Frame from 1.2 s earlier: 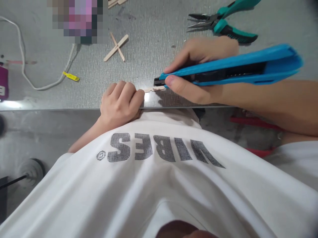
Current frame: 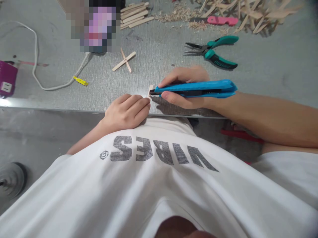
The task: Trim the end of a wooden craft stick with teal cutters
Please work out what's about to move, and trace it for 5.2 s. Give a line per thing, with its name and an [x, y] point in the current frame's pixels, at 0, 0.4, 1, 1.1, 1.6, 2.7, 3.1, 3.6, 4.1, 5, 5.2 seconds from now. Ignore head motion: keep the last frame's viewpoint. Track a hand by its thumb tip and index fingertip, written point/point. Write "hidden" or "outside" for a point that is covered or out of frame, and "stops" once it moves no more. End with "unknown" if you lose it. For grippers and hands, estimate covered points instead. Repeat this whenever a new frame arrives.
blue utility knife: [194, 89] [194, 88] [196, 76] [192, 88] [193, 96] [181, 34] [182, 36] [182, 52] [187, 52] [193, 59] [192, 59]
wooden craft stick: [150, 95] [150, 95] [149, 95] [149, 95] [152, 72] [138, 5] [152, 13] [158, 8] [161, 13] [170, 28] [168, 35]
left hand: [146, 110]/[149, 110] [147, 111]/[149, 111] [148, 110]/[148, 111] [147, 110]/[147, 110] [157, 82]/[148, 88] [135, 13]/[137, 31] [163, 20]/[149, 46] [178, 18]/[148, 56] [178, 20]/[145, 63] [195, 39]/[158, 79] [182, 34]/[149, 79]
right hand: [162, 96]/[160, 92] [161, 95]/[160, 92] [157, 93]/[161, 92] [157, 94]/[160, 93] [166, 88]/[157, 82] [175, 60]/[174, 19] [178, 63]/[178, 13] [175, 65]/[167, 38] [179, 67]/[170, 38] [183, 73]/[174, 44] [183, 73]/[173, 44]

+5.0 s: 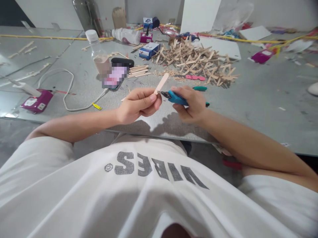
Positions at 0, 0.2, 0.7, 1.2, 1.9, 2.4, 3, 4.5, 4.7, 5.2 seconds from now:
blue utility knife: [178, 99] [178, 99] [180, 105] [179, 110] [179, 107] [180, 106] [180, 105] [181, 103] [180, 105] [179, 106]
wooden craft stick: [159, 87] [159, 88] [165, 101] [166, 106] [166, 102] [164, 97] [163, 98] [166, 98] [166, 100] [165, 102]
left hand: [170, 95]/[154, 110] [167, 89]/[148, 109] [168, 111]/[147, 122] [170, 118]/[149, 121] [165, 113]/[146, 121] [169, 106]/[148, 117] [169, 108]/[148, 119] [166, 108]/[149, 116] [165, 110]/[149, 118] [164, 111]/[148, 118]
right hand: [173, 107]/[165, 90] [172, 107]/[165, 89] [175, 116]/[171, 104] [173, 119]/[169, 110] [173, 117]/[171, 108] [175, 116]/[173, 107] [175, 114]/[174, 105] [175, 112]/[175, 106] [176, 115]/[175, 106] [174, 117]/[175, 108]

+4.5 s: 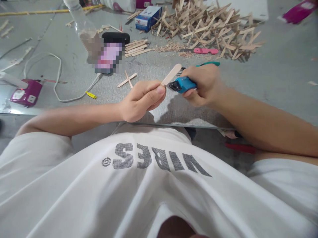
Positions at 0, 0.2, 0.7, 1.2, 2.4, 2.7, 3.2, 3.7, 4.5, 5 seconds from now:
blue utility knife: [186, 84] [186, 86] [184, 89] [182, 83] [185, 91] [185, 93] [182, 83] [185, 82] [186, 80] [183, 86]
wooden craft stick: [168, 79] [168, 81] [167, 84] [164, 74] [169, 87] [168, 91] [164, 71] [167, 73] [167, 72] [166, 81]
left hand: [168, 91]/[148, 103] [167, 94]/[149, 105] [165, 95]/[148, 106] [170, 81]/[149, 98] [178, 94]/[147, 107] [171, 101]/[149, 111] [163, 77]/[150, 97] [169, 76]/[147, 96] [168, 79]/[150, 83] [169, 87]/[150, 90]
right hand: [179, 96]/[179, 88] [180, 99]/[178, 89] [178, 102]/[179, 92] [178, 95]/[181, 90] [178, 102]/[176, 92] [178, 104]/[177, 94] [177, 93]/[180, 89] [179, 94]/[177, 85] [179, 92]/[177, 84] [179, 97]/[178, 89]

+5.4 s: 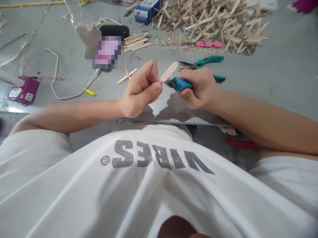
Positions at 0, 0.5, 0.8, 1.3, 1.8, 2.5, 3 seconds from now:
blue utility knife: [182, 84] [185, 75] [185, 72] [182, 74] [183, 78] [180, 86] [186, 78]
wooden craft stick: [166, 75] [168, 63] [159, 54] [162, 59] [164, 66] [163, 76] [169, 67]
left hand: [161, 80]/[150, 86] [172, 61]/[151, 77] [165, 55]/[143, 71] [163, 60]/[148, 74] [166, 69]/[148, 79] [162, 75]/[144, 84] [167, 70]/[149, 80]
right hand: [177, 95]/[182, 89] [179, 87]/[178, 81] [179, 87]/[182, 80] [176, 86]/[181, 81] [177, 89]/[178, 84] [174, 99]/[179, 92] [182, 87]/[178, 82]

